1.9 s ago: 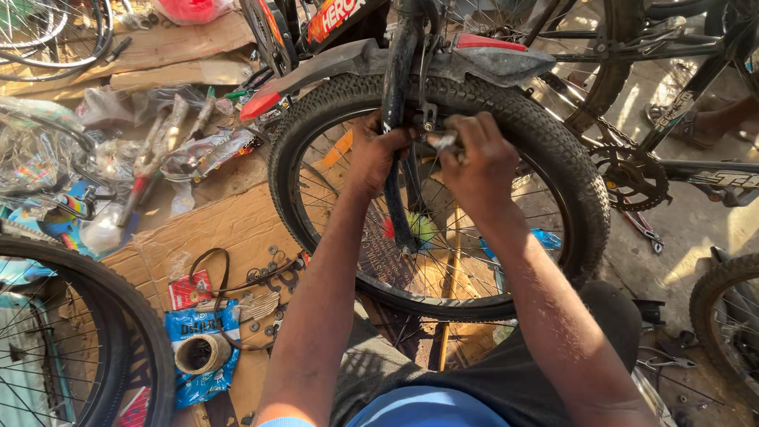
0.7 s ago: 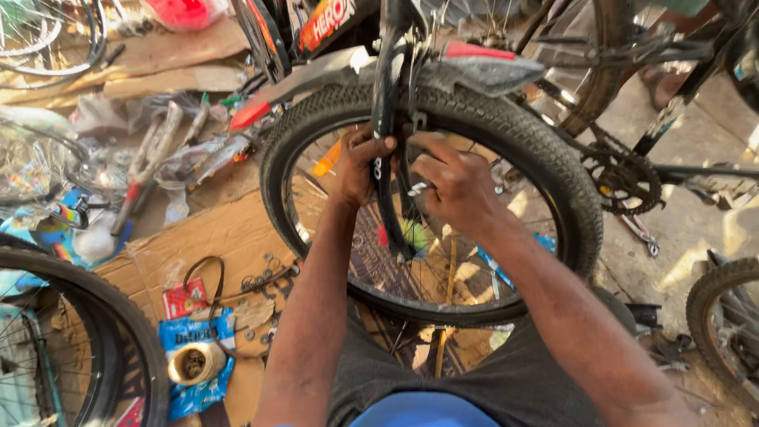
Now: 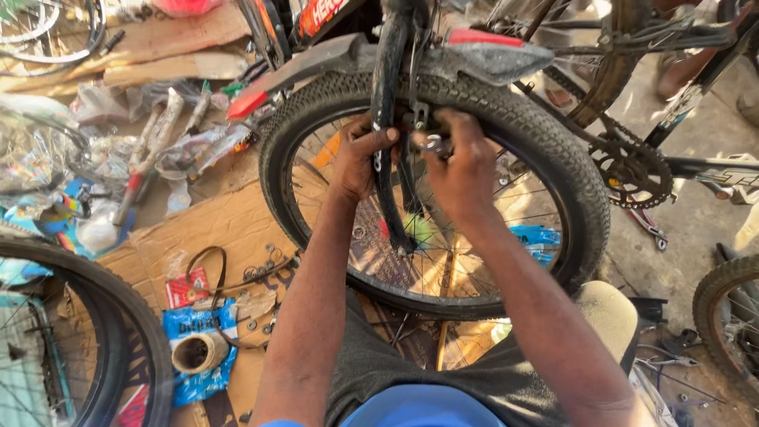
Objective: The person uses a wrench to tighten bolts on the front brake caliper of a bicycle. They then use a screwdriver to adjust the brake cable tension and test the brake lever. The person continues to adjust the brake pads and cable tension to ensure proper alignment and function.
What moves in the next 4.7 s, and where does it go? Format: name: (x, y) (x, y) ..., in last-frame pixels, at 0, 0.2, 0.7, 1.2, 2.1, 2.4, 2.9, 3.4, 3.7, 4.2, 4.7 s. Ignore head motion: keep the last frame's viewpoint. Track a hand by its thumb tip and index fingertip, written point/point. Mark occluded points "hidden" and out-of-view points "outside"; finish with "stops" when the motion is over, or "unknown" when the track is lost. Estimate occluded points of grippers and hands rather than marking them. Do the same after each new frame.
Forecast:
silver open-end wrench: (434, 145) (422, 142) (424, 141) (501, 172) (491, 185) (443, 260) (430, 211) (462, 53) (396, 78) (339, 96) (370, 31)
worn black brake pad: hidden hidden hidden (450, 166) (441, 163) (436, 259) (450, 231) hidden hidden hidden hidden
left hand: (396, 131)/(402, 120) (413, 129)/(405, 123) (417, 129)/(404, 124) (400, 120)/(394, 122) (427, 130)/(388, 127) (435, 139)/(397, 133) (430, 138)/(390, 131) (433, 127)/(367, 78) (374, 136)/(361, 112) (337, 111)/(344, 115) (363, 50)/(363, 44)
right hand: (424, 147)/(439, 111) (428, 152)/(439, 112) (433, 154)/(436, 121) (465, 174)/(461, 170) (455, 176)/(448, 166) (428, 257)/(429, 258) (437, 236)/(438, 217) (455, 49)/(467, 33) (400, 110)/(403, 99) (345, 196)/(360, 149) (412, 124)/(411, 118)

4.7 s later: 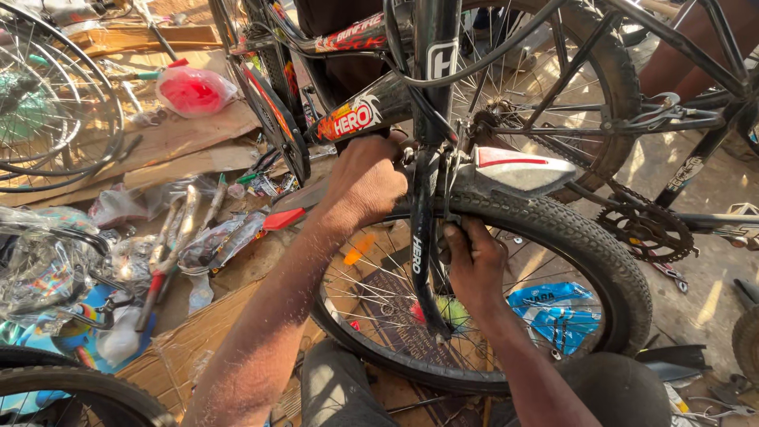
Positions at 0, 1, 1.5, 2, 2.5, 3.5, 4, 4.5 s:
silver open-end wrench: (406, 155) (414, 160) (425, 158) (415, 160) (412, 162) (405, 210) (471, 242) hidden
left hand: (401, 172)/(399, 165) (395, 176)/(394, 169) (416, 179)/(403, 183) (400, 190)/(396, 193) (398, 199)/(398, 194) (406, 226)/(405, 216) (442, 252)/(420, 236) (460, 245)/(451, 235)
right hand: (448, 227)/(445, 221) (451, 227)/(442, 221) (459, 228)/(450, 219) (453, 226)/(442, 223) (450, 231)/(440, 223) (604, 320)/(596, 301) (475, 266)/(477, 241) (482, 198)/(489, 190)

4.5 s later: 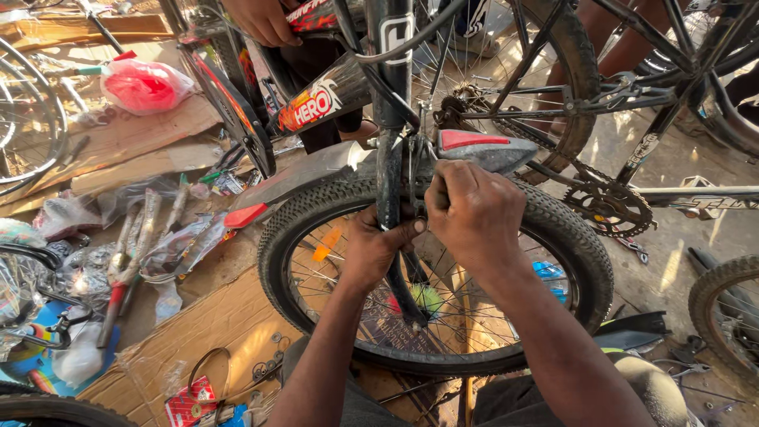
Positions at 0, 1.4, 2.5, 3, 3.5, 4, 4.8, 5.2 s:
silver open-end wrench: hidden (448, 113) (454, 132) (445, 116) (466, 94) (440, 112) (485, 101) (585, 131)
left hand: (422, 225)/(414, 216) (419, 229)/(412, 221) (426, 226)/(416, 222) (428, 229)/(417, 227) (427, 226)/(416, 224) (426, 231)/(416, 228) (423, 222)/(412, 218) (449, 203)/(385, 184)
right hand: (436, 176)/(440, 166) (435, 90)/(436, 80) (433, 147)/(430, 117) (438, 89)/(433, 83) (463, 71)/(462, 71) (429, 130)/(426, 110) (477, 83)/(476, 72) (610, 105)/(608, 107)

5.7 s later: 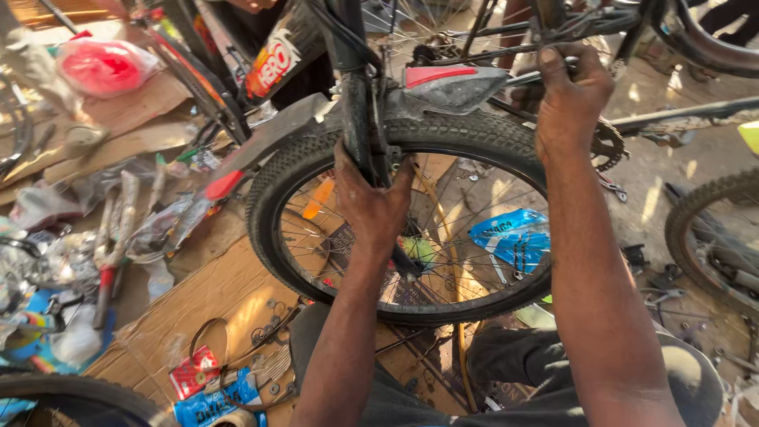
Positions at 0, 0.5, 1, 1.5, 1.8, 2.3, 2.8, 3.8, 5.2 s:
silver open-end wrench: (536, 75) (497, 63) (498, 61) (553, 49) hidden hidden hidden hidden (398, 281)
left hand: (409, 160)/(336, 137) (437, 98)/(422, 81) (439, 29)/(438, 26) (390, 58)/(400, 57) (409, 122)/(427, 111) (371, 163)/(336, 158) (373, 161)/(353, 168) (365, 165)/(350, 174) (393, 292)/(401, 298)
right hand: (544, 46)/(546, 53) (520, 55)/(521, 46) (534, 61)/(530, 56) (542, 68)/(545, 47) (418, 162)/(411, 145) outside outside outside (405, 296)/(405, 290)

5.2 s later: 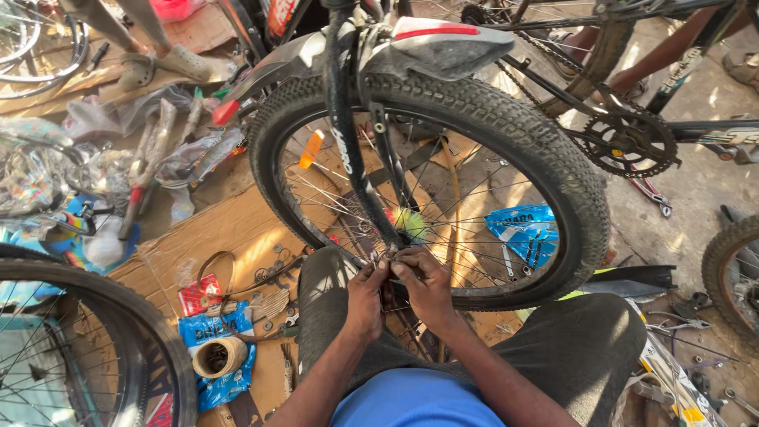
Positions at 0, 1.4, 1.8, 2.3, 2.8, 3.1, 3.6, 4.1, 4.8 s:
silver open-end wrench: (393, 253) (448, 223) (444, 226) (434, 220) (433, 195) (423, 232) (405, 233) (409, 230) (402, 241)
black brake pad with bolt: (382, 261) (404, 228) (404, 231) (390, 213) (394, 202) (385, 193) (385, 193) (381, 191) (378, 194)
left hand: (385, 262)/(392, 270) (419, 242)/(408, 232) (418, 236)/(412, 238) (404, 215)/(396, 217) (407, 209)/(392, 208) (396, 203)/(384, 202) (394, 202)/(381, 198) (389, 200)/(371, 194) (384, 197)/(384, 182)
right hand: (396, 268)/(398, 263) (425, 229)/(421, 223) (423, 228)/(417, 229) (411, 218)/(406, 205) (413, 184)/(400, 191) (411, 204)/(398, 193) (404, 181)/(390, 193) (402, 187)/(390, 187) (395, 197)/(391, 190)

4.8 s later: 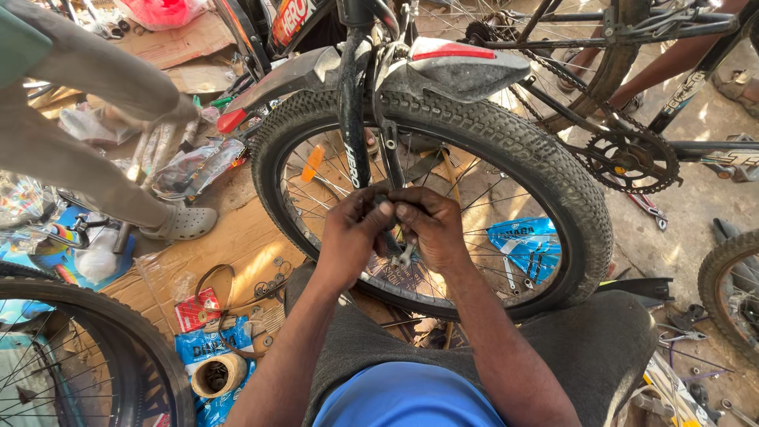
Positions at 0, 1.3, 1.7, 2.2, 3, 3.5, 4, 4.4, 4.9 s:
silver open-end wrench: (406, 250) (469, 199) hidden hidden hidden hidden hidden hidden hidden
black brake pad with bolt: (383, 203) (404, 151) (400, 135) (401, 135) hidden hidden hidden hidden hidden
left hand: (389, 207)/(388, 190) (375, 157)/(396, 154) (375, 140)/(391, 134) (374, 142)/(397, 135) (368, 146)/(384, 132) (349, 143)/(371, 129) (329, 142)/(370, 127) (332, 140)/(371, 130) (335, 140)/(372, 132)
right hand: (399, 206)/(395, 199) (441, 186)/(441, 178) (427, 216)/(427, 208) (431, 212)/(433, 202) (380, 150)/(386, 144) (393, 155)/(387, 140) (384, 152)/(382, 136) (387, 144)/(397, 147) (371, 150)/(391, 143)

